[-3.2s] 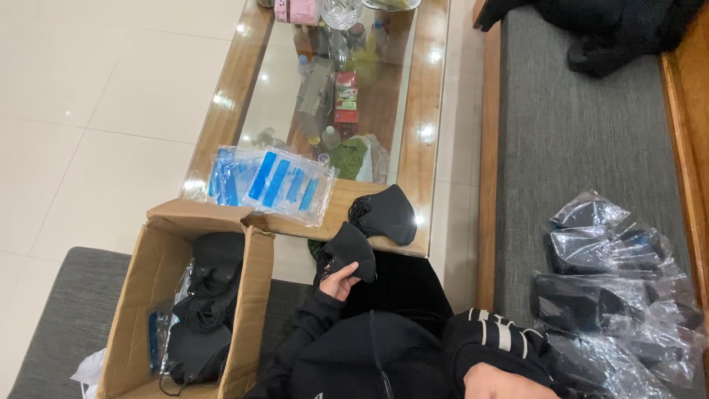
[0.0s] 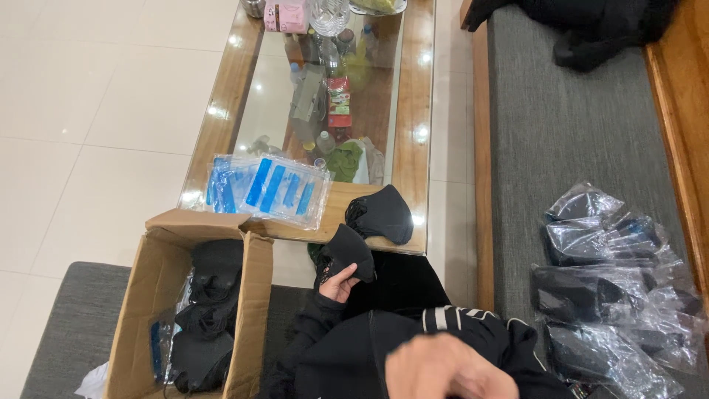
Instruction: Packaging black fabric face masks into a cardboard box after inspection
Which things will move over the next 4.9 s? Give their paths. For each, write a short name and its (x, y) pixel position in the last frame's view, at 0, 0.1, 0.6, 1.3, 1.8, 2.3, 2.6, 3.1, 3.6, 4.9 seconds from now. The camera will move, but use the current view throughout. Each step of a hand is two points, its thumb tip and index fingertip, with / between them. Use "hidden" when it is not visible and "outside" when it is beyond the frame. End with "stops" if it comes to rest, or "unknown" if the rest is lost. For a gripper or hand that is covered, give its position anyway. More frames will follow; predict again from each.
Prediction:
black fabric face mask: hidden hidden hidden hidden hidden (348, 238) (352, 243) (380, 210) (378, 211) hidden
left hand: (354, 265)/(360, 256) (355, 264)/(358, 251) (362, 265)/(359, 253) (360, 260)/(361, 259) (357, 262)/(358, 257) (357, 259)/(352, 253) (357, 254)/(344, 252) (349, 260)/(350, 250) (355, 261)/(356, 263) (360, 264)/(355, 258)

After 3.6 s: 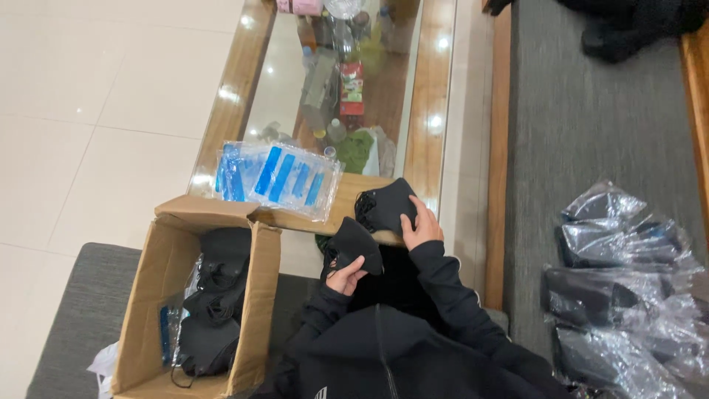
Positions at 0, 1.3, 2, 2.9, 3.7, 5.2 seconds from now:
black fabric face mask: hidden hidden (361, 237) (385, 199) (390, 205) hidden
right hand: (403, 215)/(411, 196) (371, 246)/(366, 227) (370, 245)/(368, 237) (395, 216)/(405, 207) (406, 210)/(415, 196) (390, 221)/(397, 205)

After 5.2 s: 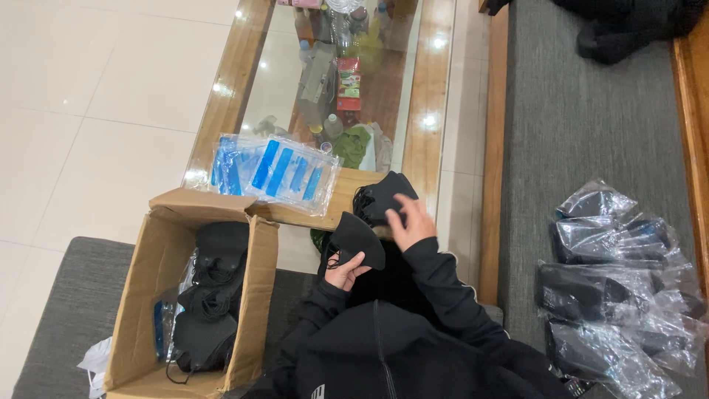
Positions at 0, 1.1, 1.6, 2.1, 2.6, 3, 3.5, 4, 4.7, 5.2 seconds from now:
small bunch of black face masks: (356, 241) (353, 245) (351, 244) (352, 243) (353, 243) (354, 243) (354, 245) (350, 241) (355, 235) (386, 196)
black fabric face mask: hidden (368, 199) (387, 196) (386, 195) (386, 195) (386, 196) hidden hidden hidden hidden
right hand: (387, 214)/(395, 198) (386, 216)/(392, 208) (403, 207)/(411, 192) (402, 208)/(412, 190) (402, 207)/(413, 190) (401, 207)/(413, 192) (372, 227)/(375, 214) (361, 249)/(361, 240) (371, 240)/(368, 230) (401, 207)/(405, 207)

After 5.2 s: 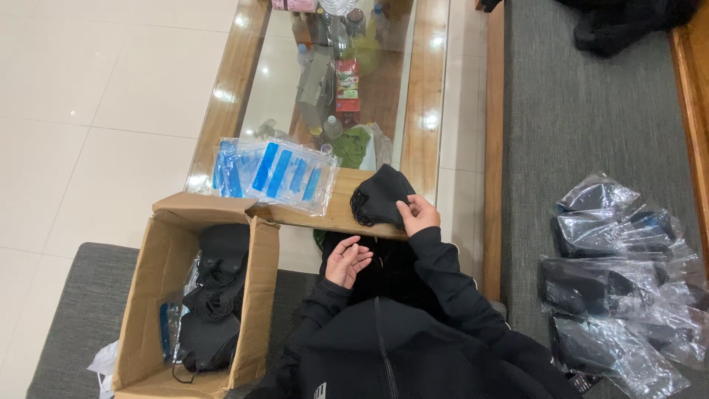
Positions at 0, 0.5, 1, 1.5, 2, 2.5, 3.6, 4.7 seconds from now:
left hand: (357, 245)/(359, 238) (358, 246)/(360, 239) (374, 237)/(374, 230) (382, 198)/(373, 163) (381, 204)/(383, 170) (387, 204)/(392, 179) (381, 212)/(391, 181) (369, 216)/(392, 181)
right hand: (399, 203)/(403, 202) (402, 205)/(414, 192) (396, 205)/(411, 190) (393, 205)/(409, 187) (397, 210)/(404, 192) stops

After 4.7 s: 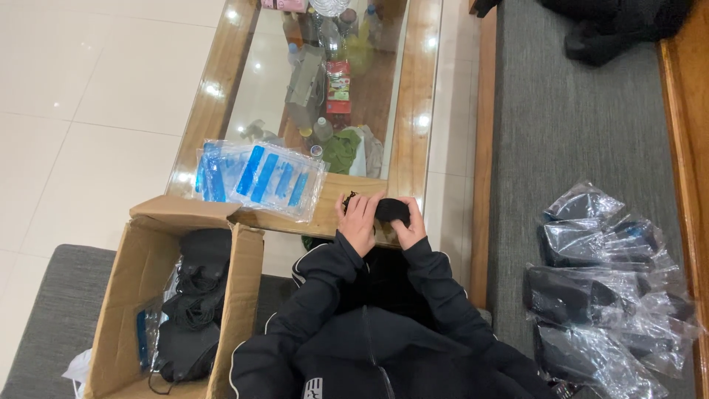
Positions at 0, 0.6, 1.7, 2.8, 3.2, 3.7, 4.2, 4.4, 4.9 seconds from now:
thick stack of black face masks: (384, 209) (380, 208) (373, 223) (391, 206) (391, 210) (390, 211) (384, 209) (380, 207) (333, 204)
left hand: (359, 225)/(383, 191) (359, 219)/(379, 191) (369, 212)/(368, 205) (322, 211)/(310, 193) (320, 211)/(313, 206) (323, 204)/(308, 198) (300, 199)/(302, 203) (302, 206)/(305, 196) (308, 206)/(312, 206)
right hand: (393, 219)/(395, 198) (388, 221)/(389, 196) (375, 230)/(380, 209) (394, 205)/(402, 202) (393, 209)/(401, 206) (393, 209)/(401, 205) (389, 207)/(395, 203) (383, 205)/(390, 202) (339, 199)/(340, 193)

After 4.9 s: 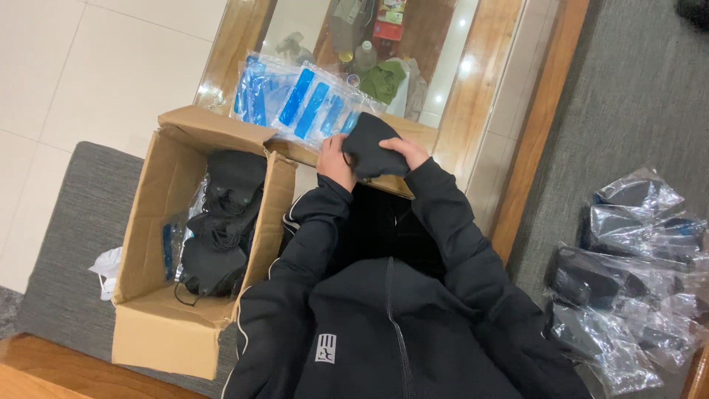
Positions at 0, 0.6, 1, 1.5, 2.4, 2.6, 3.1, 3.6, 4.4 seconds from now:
thick stack of black face masks: (373, 147) (378, 151) (377, 154) (380, 146) (441, 146) (433, 160) (420, 149) (419, 148) (393, 169)
clear plastic bag with blue stripes: (327, 112) (327, 111) (327, 110) (350, 121) (433, 117) (410, 131) (403, 139) (412, 137) (406, 173)
left hand: (347, 145)/(351, 145) (347, 135)/(346, 135) (343, 135)/(343, 135) (372, 146)/(372, 145) (358, 159)/(348, 123) (415, 168)/(375, 120) (415, 170)/(412, 153) (407, 179)/(403, 159) (388, 163)/(388, 151)
right hand: (381, 142)/(382, 135) (376, 147)/(388, 129) (379, 147)/(388, 128) (372, 133)/(384, 129) (445, 134)/(452, 132) (435, 150)/(443, 143) (439, 159)/(442, 143) (444, 173)/(451, 146) (444, 169)/(479, 144)

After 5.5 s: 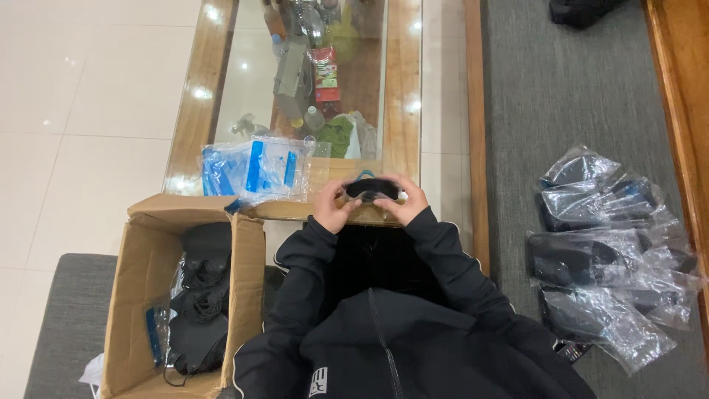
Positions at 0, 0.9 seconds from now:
left hand: (362, 199)/(354, 180) (361, 242)/(358, 234)
right hand: (372, 202)/(380, 173) (383, 207)/(392, 184)

